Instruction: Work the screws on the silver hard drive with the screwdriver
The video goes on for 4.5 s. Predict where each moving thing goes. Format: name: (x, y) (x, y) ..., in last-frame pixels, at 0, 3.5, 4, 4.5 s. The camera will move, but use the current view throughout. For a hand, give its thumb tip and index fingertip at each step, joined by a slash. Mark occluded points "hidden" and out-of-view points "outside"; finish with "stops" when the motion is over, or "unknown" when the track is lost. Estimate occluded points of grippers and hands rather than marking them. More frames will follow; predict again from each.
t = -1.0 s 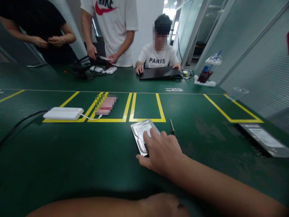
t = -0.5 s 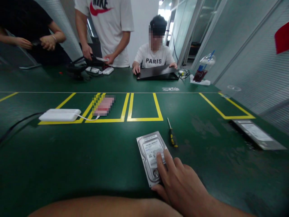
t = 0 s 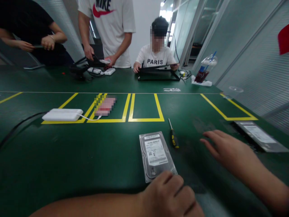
left hand: (190, 204)/(187, 205) (190, 198)/(180, 196) (190, 200)/(181, 196) (191, 201)/(181, 196)
right hand: (205, 141)/(204, 139) (248, 144)/(244, 142) unknown

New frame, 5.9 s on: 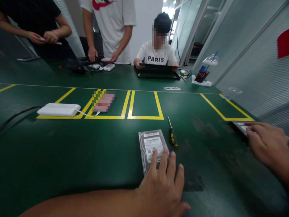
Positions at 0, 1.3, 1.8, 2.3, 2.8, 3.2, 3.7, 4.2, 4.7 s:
black and yellow screwdriver: (173, 133) (173, 133) (173, 133) (173, 133) (169, 130) (168, 124) (173, 130) (164, 135) (156, 145)
left hand: (193, 206)/(183, 166) (173, 147)/(170, 147) (167, 139)/(169, 138) (153, 127)/(154, 133) (144, 126)/(142, 127) (143, 127)/(141, 126) (139, 126)/(139, 125) stops
right hand: (245, 127)/(240, 131) (171, 131)/(170, 137) (169, 136)/(171, 141) (174, 128)/(173, 134) (171, 137)/(173, 134) (172, 132)/(165, 128) (167, 136)/(165, 130) (161, 147)/(158, 138) (156, 184)/(149, 149)

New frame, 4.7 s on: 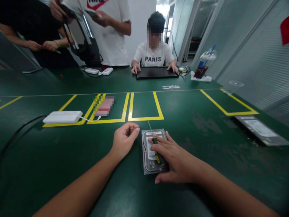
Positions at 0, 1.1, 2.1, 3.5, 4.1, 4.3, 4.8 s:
black and yellow screwdriver: (156, 146) (157, 148) (157, 146) (157, 147) (175, 127) (169, 122) (158, 121)
left hand: (138, 129)/(138, 128) (141, 130)/(141, 131) (143, 132)/(144, 133) stops
right hand: (157, 185)/(150, 150) (161, 184)/(150, 154) (160, 185)/(150, 152) (161, 190)/(150, 153) (175, 131)/(170, 119) (169, 121)/(171, 114) (158, 119)/(160, 116)

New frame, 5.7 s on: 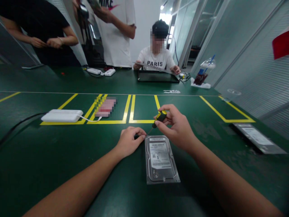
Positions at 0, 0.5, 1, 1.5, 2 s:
right hand: (156, 123)/(158, 112) (157, 117)/(157, 112) (158, 117)/(157, 111) (157, 117)/(157, 112) (153, 116)/(152, 109)

